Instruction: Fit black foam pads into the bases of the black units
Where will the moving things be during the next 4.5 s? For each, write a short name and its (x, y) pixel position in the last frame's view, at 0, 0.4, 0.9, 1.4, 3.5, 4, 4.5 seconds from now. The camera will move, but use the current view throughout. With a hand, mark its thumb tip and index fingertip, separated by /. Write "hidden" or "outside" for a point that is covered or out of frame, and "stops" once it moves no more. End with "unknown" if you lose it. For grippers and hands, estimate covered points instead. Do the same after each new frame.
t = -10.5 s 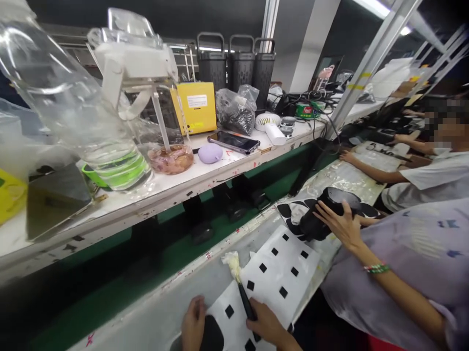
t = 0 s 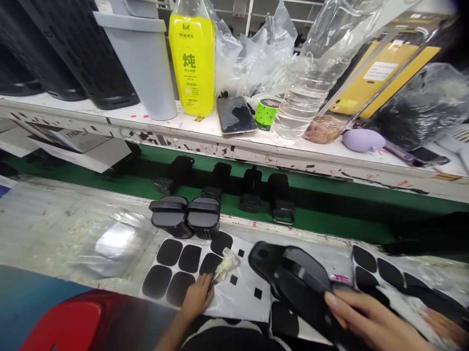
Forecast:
pair of black units with handles: (300, 288) (255, 232) (254, 219) (257, 219) hidden hidden hidden
left hand: (210, 286)/(212, 276) (210, 287)/(213, 275) (210, 286)/(212, 275) (210, 286)/(212, 276) outside outside outside
right hand: (313, 288)/(340, 316) (241, 225)/(261, 233) (242, 206)/(258, 218) (245, 210)/(260, 224) unknown

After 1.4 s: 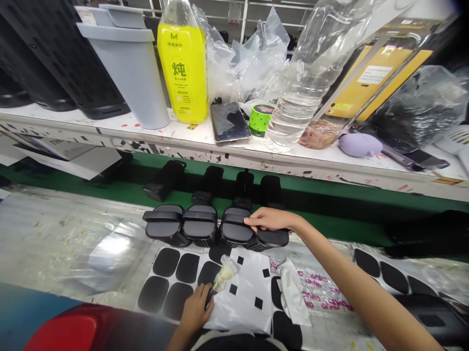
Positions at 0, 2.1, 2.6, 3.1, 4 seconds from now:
left hand: (209, 296)/(211, 285) outside outside unknown

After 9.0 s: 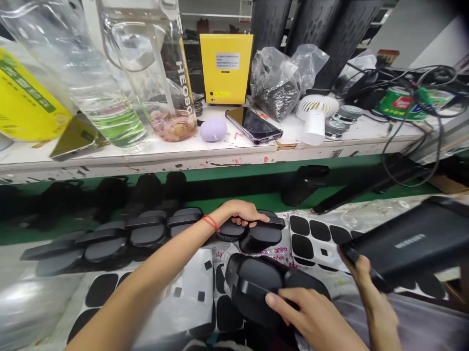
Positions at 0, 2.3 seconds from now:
pair of black units with handles: (249, 231) (241, 222)
pair of black units with handles: (273, 291) (246, 263)
left hand: (276, 224)/(252, 226) (225, 285)/(226, 249)
right hand: (270, 293)/(285, 328) (226, 288)/(228, 283)

